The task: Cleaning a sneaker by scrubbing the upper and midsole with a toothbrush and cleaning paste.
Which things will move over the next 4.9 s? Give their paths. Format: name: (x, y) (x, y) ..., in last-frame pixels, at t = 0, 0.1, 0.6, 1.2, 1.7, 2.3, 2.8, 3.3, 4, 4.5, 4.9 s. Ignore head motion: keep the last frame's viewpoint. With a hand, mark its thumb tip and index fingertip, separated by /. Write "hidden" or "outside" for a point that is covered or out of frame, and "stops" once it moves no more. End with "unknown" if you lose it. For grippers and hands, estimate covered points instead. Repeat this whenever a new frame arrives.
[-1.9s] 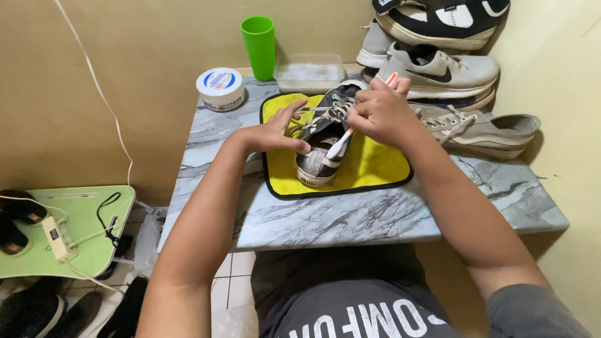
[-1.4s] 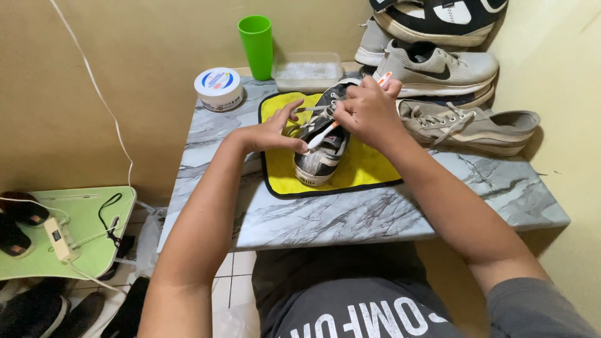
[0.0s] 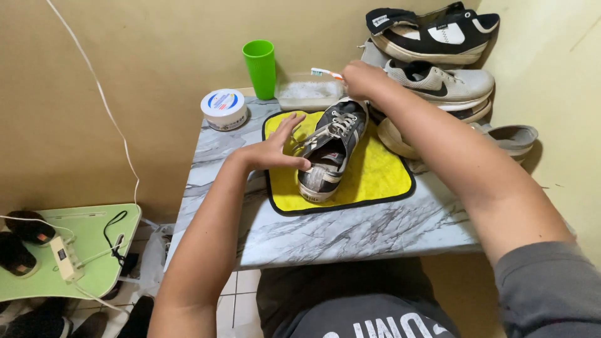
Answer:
white and orange toothbrush: (344, 78) (341, 78) (334, 92) (332, 94) (326, 86) (336, 83) (337, 90) (354, 132) (351, 141) (356, 141) (349, 138)
right hand: (352, 87)/(350, 88) (352, 83)/(347, 82) (332, 93)/(332, 90) (333, 95)/(329, 94) (325, 85)/(323, 86) (333, 83)/(334, 82) (340, 89)/(334, 87) (351, 132)/(346, 129) (341, 135)/(353, 139) (348, 140)/(355, 141) (342, 136)/(348, 137)

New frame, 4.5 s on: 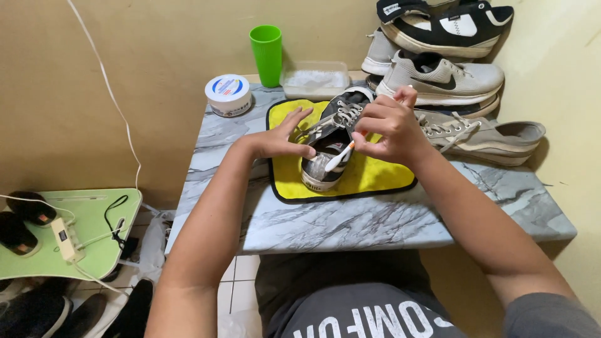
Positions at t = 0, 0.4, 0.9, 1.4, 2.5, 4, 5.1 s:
white and orange toothbrush: (362, 134) (355, 131) (349, 153) (354, 135) (353, 128) (347, 139) (354, 134)
right hand: (354, 133)/(361, 134) (348, 129)/(354, 130) (340, 152)/(346, 158) (345, 135)/(351, 137) (344, 124)/(355, 130) (338, 137)/(348, 142) (344, 130)/(353, 137)

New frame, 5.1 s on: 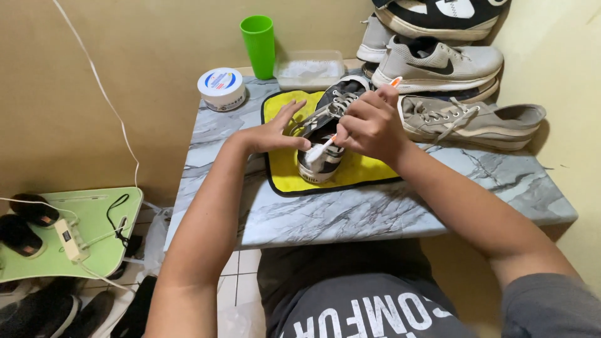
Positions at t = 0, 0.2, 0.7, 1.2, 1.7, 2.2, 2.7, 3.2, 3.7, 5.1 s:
white and orange toothbrush: (349, 125) (347, 134) (345, 145) (352, 135) (362, 123) (364, 133) (370, 133) (373, 134) (374, 129) (388, 137)
right hand: (339, 121)/(348, 128) (338, 131)/(346, 137) (334, 142)/(342, 147) (339, 134)/(348, 138) (347, 126)/(358, 124) (346, 141)/(358, 135) (358, 134)/(366, 135) (359, 136)/(370, 137) (363, 130)/(369, 132) (386, 148)/(377, 143)

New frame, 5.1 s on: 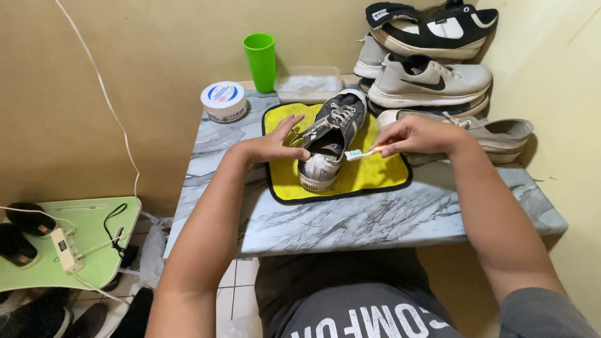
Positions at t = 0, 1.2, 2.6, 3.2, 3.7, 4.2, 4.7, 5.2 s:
white and orange toothbrush: (385, 147) (365, 138) (362, 133) (363, 125) (364, 123) (359, 132) (360, 132) (331, 127)
right hand: (382, 158)/(375, 153) (363, 148)/(357, 146) (363, 141)/(361, 138) (365, 132)/(363, 129) (366, 130)/(365, 129) (354, 141)/(354, 142) (350, 131)/(357, 130) (326, 109)/(336, 112)

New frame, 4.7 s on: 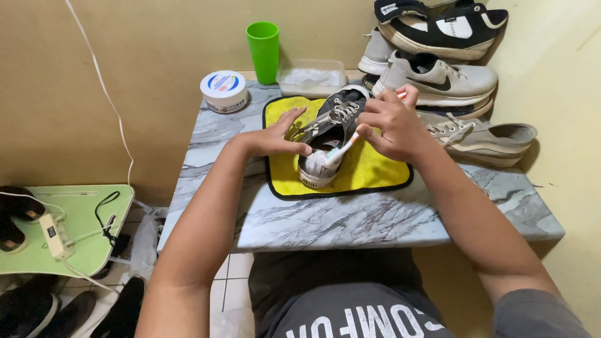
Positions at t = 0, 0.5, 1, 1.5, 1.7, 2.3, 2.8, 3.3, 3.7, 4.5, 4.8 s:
white and orange toothbrush: (363, 130) (335, 124) (325, 130) (325, 143) (328, 130) (326, 144) (330, 146) (334, 139) (332, 137) (330, 147) (336, 138)
right hand: (354, 129)/(361, 128) (331, 105)/(341, 109) (323, 114)/(329, 115) (319, 128)/(327, 127) (320, 113)/(334, 117) (323, 128)/(330, 132) (325, 131)/(334, 132) (330, 126)/(341, 126) (327, 123)/(338, 122) (328, 131)/(337, 134) (332, 125)/(342, 126)

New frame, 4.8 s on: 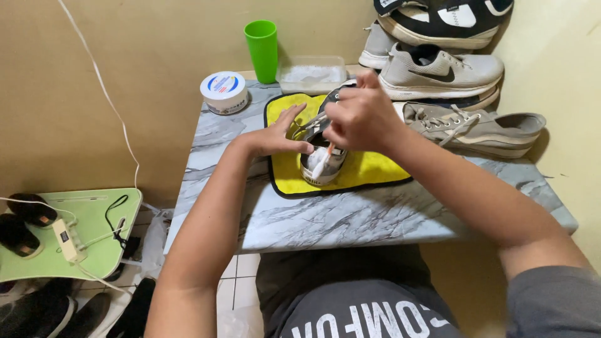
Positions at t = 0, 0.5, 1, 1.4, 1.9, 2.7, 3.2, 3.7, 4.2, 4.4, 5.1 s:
white and orange toothbrush: (337, 134) (337, 131) (334, 128) (333, 142) (333, 139) (339, 124) (343, 119) (343, 115) (343, 119) (341, 124) (338, 130)
right hand: (333, 121)/(343, 122) (331, 120)/(342, 119) (331, 115)/(340, 116) (329, 130)/(336, 130) (331, 126)/(340, 128) (333, 113)/(345, 112) (337, 102)/(349, 105) (341, 97)/(351, 104) (340, 103)/(350, 105) (336, 111)/(349, 111) (334, 117)/(344, 116)

